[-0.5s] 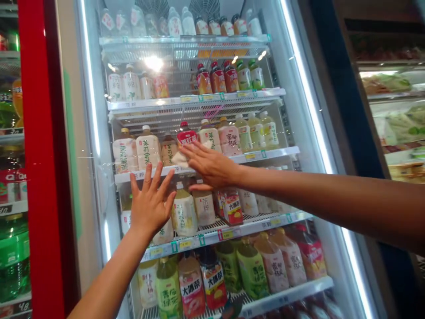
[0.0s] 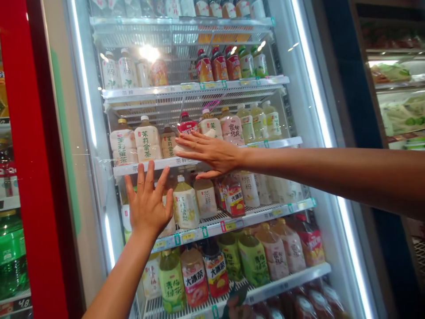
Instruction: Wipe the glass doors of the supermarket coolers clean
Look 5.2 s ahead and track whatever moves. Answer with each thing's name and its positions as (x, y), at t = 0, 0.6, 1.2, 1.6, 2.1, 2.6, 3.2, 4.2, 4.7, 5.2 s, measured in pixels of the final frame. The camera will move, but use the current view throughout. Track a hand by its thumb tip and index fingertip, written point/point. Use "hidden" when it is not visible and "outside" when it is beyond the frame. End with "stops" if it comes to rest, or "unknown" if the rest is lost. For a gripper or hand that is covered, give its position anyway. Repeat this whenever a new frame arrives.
white wiping cloth: (194, 145) (205, 186) (236, 152) (252, 184) (241, 235) (236, 215) (238, 236) (297, 185) (248, 223) (236, 234)
left hand: (170, 189)/(168, 166) (170, 190)/(169, 167) (177, 197)/(178, 173) (199, 236)/(202, 214) (202, 244)/(202, 223) stops
right hand: (195, 182)/(176, 156) (210, 228)/(181, 197) (223, 202)/(213, 160) (231, 233)/(225, 190) (240, 278)/(217, 248) (236, 275)/(214, 239) (243, 276)/(218, 246) (272, 220)/(277, 187) (246, 271)/(229, 233) (236, 283)/(213, 245)

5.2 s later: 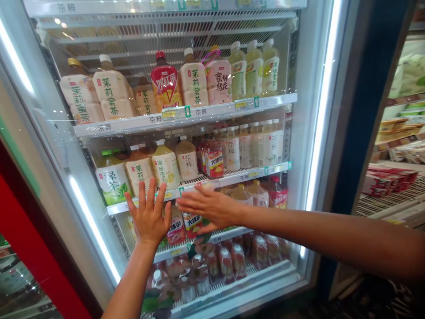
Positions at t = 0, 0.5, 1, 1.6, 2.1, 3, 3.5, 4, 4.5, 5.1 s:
white wiping cloth: (203, 192) (204, 207) (226, 219) (263, 162) (269, 175) (205, 170) (194, 165) (184, 151) (196, 125) (270, 98)
right hand: (198, 230)/(179, 202) (205, 240)/(182, 219) (223, 243)/(204, 224) (240, 200)/(244, 170) (250, 204)/(254, 175) (190, 213)/(177, 180) (187, 205)/(165, 176) (181, 186)/(155, 161) (188, 172)/(166, 139) (237, 141)/(245, 91)

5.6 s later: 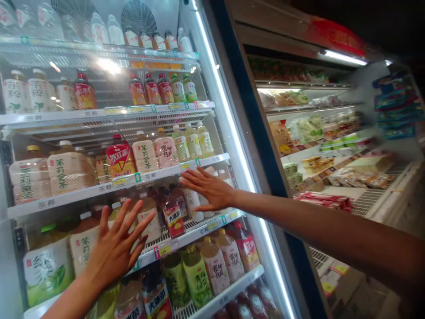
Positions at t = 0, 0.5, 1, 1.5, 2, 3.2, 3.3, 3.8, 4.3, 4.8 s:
white wiping cloth: (205, 175) (169, 157) (116, 161) (79, 203) (125, 204) (180, 255) (174, 233) (171, 230) (182, 228) (198, 238)
left hand: (147, 237)/(153, 215) (114, 225)/(122, 201) (39, 254)/(39, 226) (9, 279)/(9, 248) (70, 262)/(70, 236) (143, 265)/(141, 244) (141, 266)/(139, 245) (143, 265)/(142, 243) stops
right hand: (194, 202)/(185, 169) (150, 190)/(146, 156) (86, 215)/(78, 175) (62, 250)/(40, 210) (117, 248)/(93, 221) (158, 270)/(161, 240) (155, 257)/(158, 230) (149, 263)/(157, 229) (158, 257)/(168, 225) (172, 257)/(183, 226)

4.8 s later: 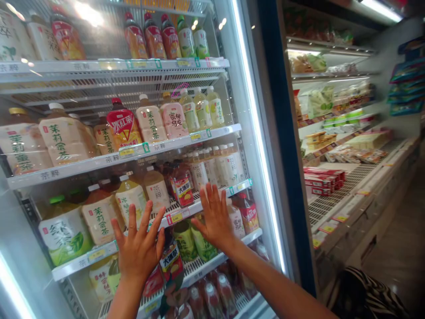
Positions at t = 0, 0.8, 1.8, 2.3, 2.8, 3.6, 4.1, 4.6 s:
white wiping cloth: (216, 204) (192, 198) (191, 199) (195, 206) (195, 205) (211, 211) (213, 205) (199, 209)
right hand: (190, 222)/(201, 193) (169, 225)/(183, 194) (168, 229)/(175, 197) (173, 235)/(179, 204) (174, 232)/(180, 202) (186, 231)/(194, 204) (190, 223)/(200, 196) (177, 233)/(186, 202)

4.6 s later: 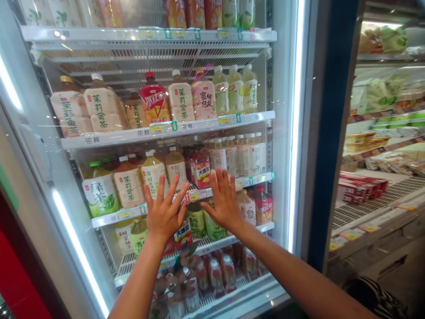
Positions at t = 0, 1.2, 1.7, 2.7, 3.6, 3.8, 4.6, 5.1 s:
white wiping cloth: (225, 187) (219, 184) (240, 187) (242, 174) (158, 155) (152, 161) (198, 148) (257, 158)
left hand: (186, 202)/(189, 183) (186, 201)/(191, 183) (186, 200)/(192, 182) (187, 201)/(190, 182) (126, 205)/(117, 177) (117, 208)/(105, 181) (155, 169)/(153, 136) (226, 151)/(247, 119)
right hand: (200, 206)/(213, 178) (194, 206)/(203, 179) (214, 201)/(228, 175) (216, 180)/(234, 152) (136, 198)/(124, 158) (138, 204)/(117, 173) (182, 186)/(165, 152) (236, 188)/(233, 154)

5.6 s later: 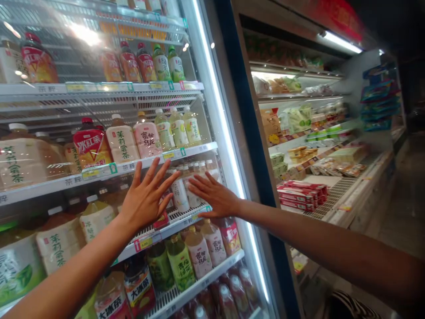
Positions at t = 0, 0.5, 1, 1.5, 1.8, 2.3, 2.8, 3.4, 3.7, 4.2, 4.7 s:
white wiping cloth: (209, 183) (177, 167) (113, 142) (57, 142) (28, 160) (76, 144) (137, 196) (185, 236) (193, 254) (199, 259) (179, 251)
right hand: (195, 212)/(189, 180) (161, 203)/(150, 167) (83, 191)/(76, 144) (14, 197)/(6, 146) outside (41, 200)/(37, 153) (109, 232)/(111, 190) (159, 261)/(165, 227) (174, 261)/(181, 234) (180, 268)/(188, 242) (158, 272)/(165, 245)

